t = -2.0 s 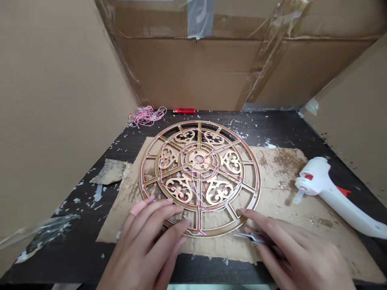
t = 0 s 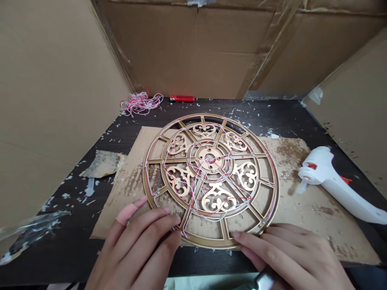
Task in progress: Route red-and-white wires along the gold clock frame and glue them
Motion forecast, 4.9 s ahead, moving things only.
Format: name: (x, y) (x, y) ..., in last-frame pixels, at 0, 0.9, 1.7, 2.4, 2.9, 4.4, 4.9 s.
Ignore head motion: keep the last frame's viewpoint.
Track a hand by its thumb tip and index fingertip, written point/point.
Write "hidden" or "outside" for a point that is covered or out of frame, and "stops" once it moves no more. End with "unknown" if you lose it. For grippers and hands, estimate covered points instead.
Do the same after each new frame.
metal tweezers: (265, 280) (276, 276) (316, 218) (318, 221) stops
red-and-white wire strand: (210, 216) (210, 216) (207, 215) (215, 221) (212, 220) hidden (224, 220)
left hand: (170, 243)/(185, 236) (160, 239)/(176, 235) (217, 223)/(225, 217) (200, 228)/(213, 220) (193, 231)/(208, 224) unknown
right hand: (264, 260)/(239, 237) (268, 247)/(248, 231) (317, 232)/(310, 210) (233, 225)/(217, 219) (236, 230)/(220, 213) unknown

